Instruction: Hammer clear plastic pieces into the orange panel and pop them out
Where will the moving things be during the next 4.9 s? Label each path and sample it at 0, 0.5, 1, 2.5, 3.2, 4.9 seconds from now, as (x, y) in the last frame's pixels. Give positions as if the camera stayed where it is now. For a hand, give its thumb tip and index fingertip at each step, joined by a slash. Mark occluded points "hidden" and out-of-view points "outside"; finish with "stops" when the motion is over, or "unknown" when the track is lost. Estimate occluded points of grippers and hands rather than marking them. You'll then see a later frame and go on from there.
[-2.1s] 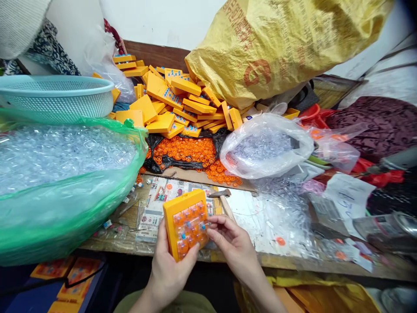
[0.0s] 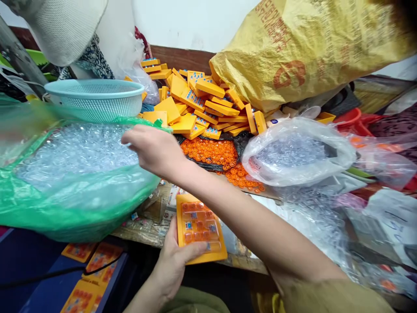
orange keypad panel: (201, 228) (201, 237) (212, 248) (215, 241) (216, 243) (180, 210)
long clear plastic cap: hidden hidden (128, 146) (214, 246) (222, 269) (176, 226)
left hand: (207, 241)/(190, 209) (190, 225)/(191, 209) (193, 226)/(200, 217) unknown
right hand: (142, 148)/(128, 152) (135, 145)/(128, 149) (137, 148)/(124, 152) (221, 246)/(215, 237) (223, 241)/(222, 219) unknown

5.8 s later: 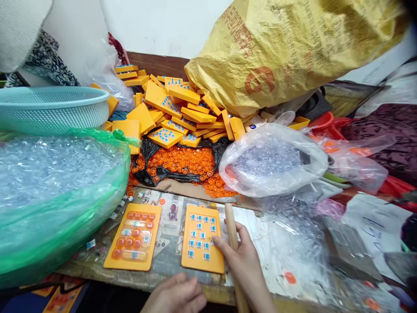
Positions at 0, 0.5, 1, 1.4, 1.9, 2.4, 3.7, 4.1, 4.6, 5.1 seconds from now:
wooden-handled hammer: (235, 247) (229, 252) (237, 256) (231, 254) (224, 261) hidden (231, 275) (229, 272) (216, 268) (232, 277)
right hand: (217, 232)/(224, 226) (211, 236)/(218, 226) (225, 238)/(226, 230) (226, 247)/(226, 233) (221, 252)/(223, 238) unknown

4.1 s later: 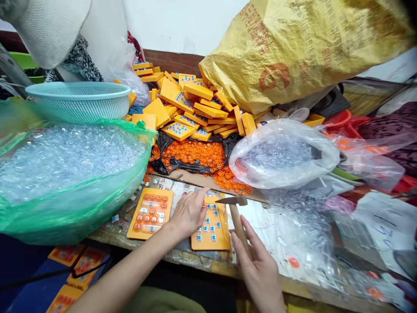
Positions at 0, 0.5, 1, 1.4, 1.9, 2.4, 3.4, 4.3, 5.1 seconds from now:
wooden-handled hammer: (241, 235) (231, 231) (243, 240) (244, 240) (239, 243) (240, 242) (247, 240) (244, 235) (239, 235)
left hand: (203, 206)/(208, 189) (202, 206)/(203, 188) (178, 169)/(180, 172) (184, 174)/(186, 173) (184, 175)/(188, 176) (207, 196)/(211, 184) (192, 161)/(197, 160) (214, 208)/(220, 190) (211, 209)/(217, 188)
right hand: (232, 236)/(237, 218) (226, 233)/(223, 213) (228, 236)/(241, 222) (229, 236)/(242, 222) (224, 240)/(238, 223) (231, 237)/(238, 221) (239, 230)/(246, 217) (238, 236)/(236, 216) (237, 237)/(232, 215)

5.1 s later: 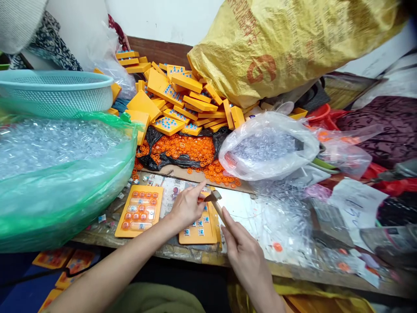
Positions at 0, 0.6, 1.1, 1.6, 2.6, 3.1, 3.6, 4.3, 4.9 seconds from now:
wooden-handled hammer: (228, 226) (238, 233) (237, 238) (231, 235) (237, 238) (235, 243) (224, 244) (241, 239) (233, 251)
left hand: (202, 203)/(207, 182) (201, 177)/(199, 172) (206, 209)/(216, 192) (204, 210)/(210, 189) (195, 195)/(201, 182) (195, 217)/(200, 195) (194, 218)/(201, 196) (190, 168)/(192, 168) (188, 215)/(194, 203)
right hand: (227, 228)/(222, 208) (231, 226)/(238, 211) (230, 238)/(231, 219) (228, 238)/(225, 216) (230, 234)/(235, 218) (225, 246)/(221, 223) (223, 248)/(218, 224) (232, 233)/(241, 218) (226, 252)/(226, 231)

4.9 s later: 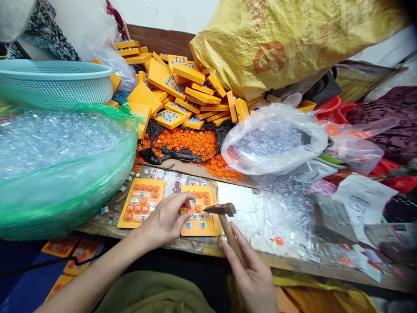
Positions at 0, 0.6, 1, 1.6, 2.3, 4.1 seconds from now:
wooden-handled hammer: (234, 243) (232, 241) (244, 235) (236, 243) (240, 232) hidden
left hand: (189, 208)/(195, 196) (187, 215)/(192, 200) (203, 168)/(207, 169) (198, 211)/(204, 198) (206, 181)/(209, 179) (178, 174)/(181, 170)
right hand: (227, 245)/(227, 224) (224, 243)/(225, 222) (234, 228)/(245, 213) (230, 245)/(232, 225) (233, 228)/(241, 211) unknown

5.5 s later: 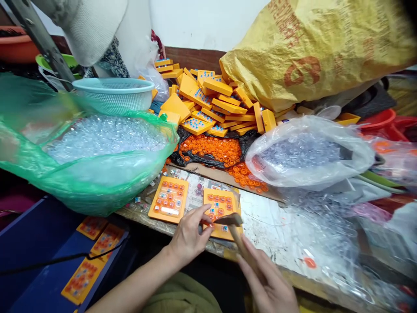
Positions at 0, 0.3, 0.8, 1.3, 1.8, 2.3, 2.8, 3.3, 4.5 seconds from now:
orange keypad panel: (220, 213) (220, 213) (220, 216) (213, 215) (209, 224) (211, 226) (210, 227) (210, 226) (214, 226)
wooden-handled hammer: (246, 254) (270, 231) (260, 247) (271, 251) stops
left hand: (209, 226)/(211, 204) (208, 227)/(212, 209) (205, 229)/(203, 207) (210, 205)/(210, 199) (200, 208)/(210, 206) (200, 207)/(211, 206) (200, 207)/(211, 204) (200, 208)/(210, 206) (208, 233)/(213, 220)
right hand: (245, 257)/(241, 233) (264, 224)/(271, 215) (252, 231)/(253, 214) (224, 239)/(236, 220) (275, 155)/(278, 149) (274, 157)/(276, 153) (286, 145)/(288, 141) (239, 229)/(230, 224) (228, 234)/(234, 218)

